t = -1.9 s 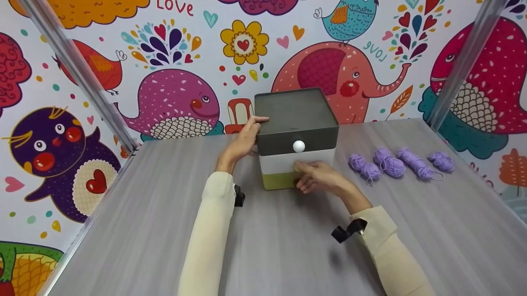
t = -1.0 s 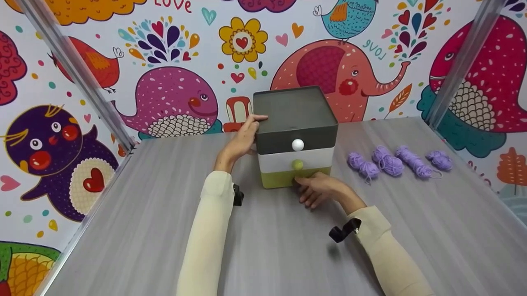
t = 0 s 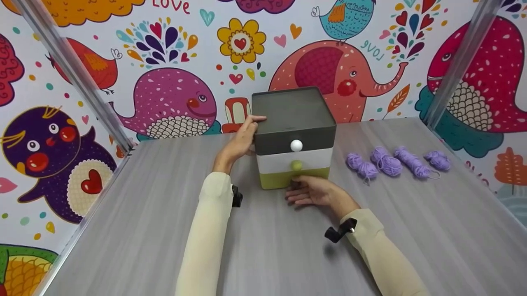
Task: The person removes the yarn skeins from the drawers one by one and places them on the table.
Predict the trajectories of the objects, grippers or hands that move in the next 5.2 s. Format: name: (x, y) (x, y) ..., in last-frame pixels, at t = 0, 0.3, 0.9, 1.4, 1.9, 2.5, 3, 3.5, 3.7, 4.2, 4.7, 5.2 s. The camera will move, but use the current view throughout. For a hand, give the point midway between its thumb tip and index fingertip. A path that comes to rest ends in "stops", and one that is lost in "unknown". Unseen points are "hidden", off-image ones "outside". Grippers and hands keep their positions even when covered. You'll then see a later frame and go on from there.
green plastic drawer: (290, 179) (290, 180) (290, 180) (295, 184) (296, 188) (298, 195) (299, 199) (300, 203) stops
right hand: (291, 188) (291, 189) (290, 190) (292, 199) (292, 208) (295, 222) (295, 230) (297, 241) (298, 243) (300, 247) (303, 246) (304, 222)

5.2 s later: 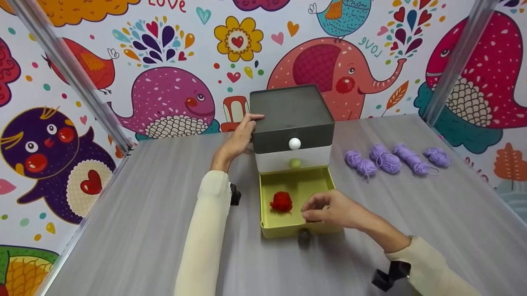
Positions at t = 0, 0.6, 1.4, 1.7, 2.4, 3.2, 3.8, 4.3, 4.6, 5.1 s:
small red yarn skein: (313, 210) (313, 210) (313, 211) (312, 211) (312, 206) (336, 182) (356, 175) (368, 177) (373, 182) (372, 188)
right hand: (303, 219) (304, 213) (306, 213) (307, 215) (307, 209) (330, 186) (351, 178) (364, 179) (368, 183) (366, 189)

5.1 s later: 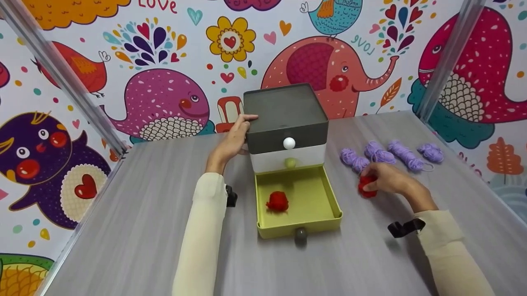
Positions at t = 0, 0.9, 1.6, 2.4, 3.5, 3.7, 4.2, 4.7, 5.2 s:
right hand: (362, 187) (359, 174) (339, 176) (305, 196) (281, 201) (280, 201) (276, 205) (275, 205) (280, 204)

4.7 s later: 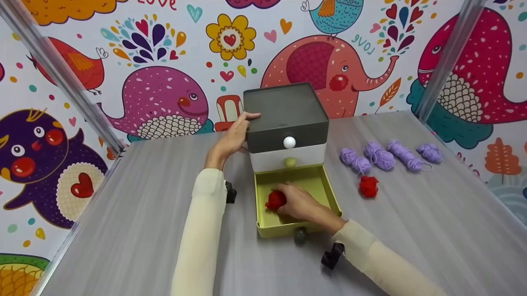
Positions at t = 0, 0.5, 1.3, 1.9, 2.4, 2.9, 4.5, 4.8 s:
round red yarn skein: (277, 200) (280, 197) (305, 179) (340, 166) (367, 156) (393, 153) (394, 181) (394, 181)
right hand: (275, 205) (280, 203) (305, 184) (340, 170) (365, 161) (389, 158) (394, 186) (393, 187)

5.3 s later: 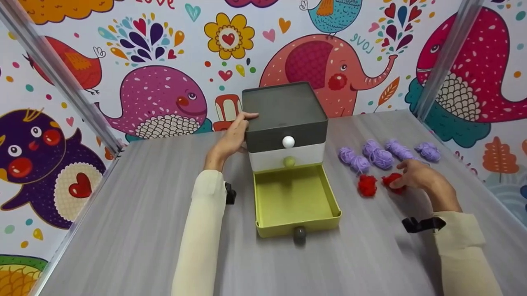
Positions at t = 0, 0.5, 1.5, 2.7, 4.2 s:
right hand: (392, 181) (385, 176) (318, 198) (302, 242) (299, 227)

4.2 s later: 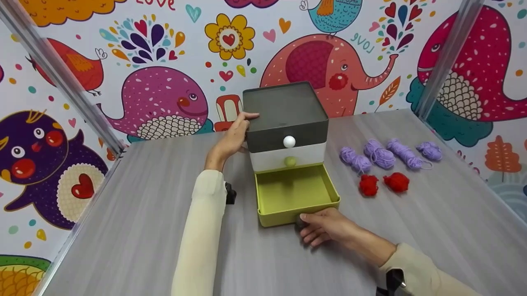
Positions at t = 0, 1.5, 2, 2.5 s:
green plastic drawer: (296, 197) (292, 181) (290, 178) (289, 177)
right hand: (300, 227) (292, 196) (290, 190) (289, 187)

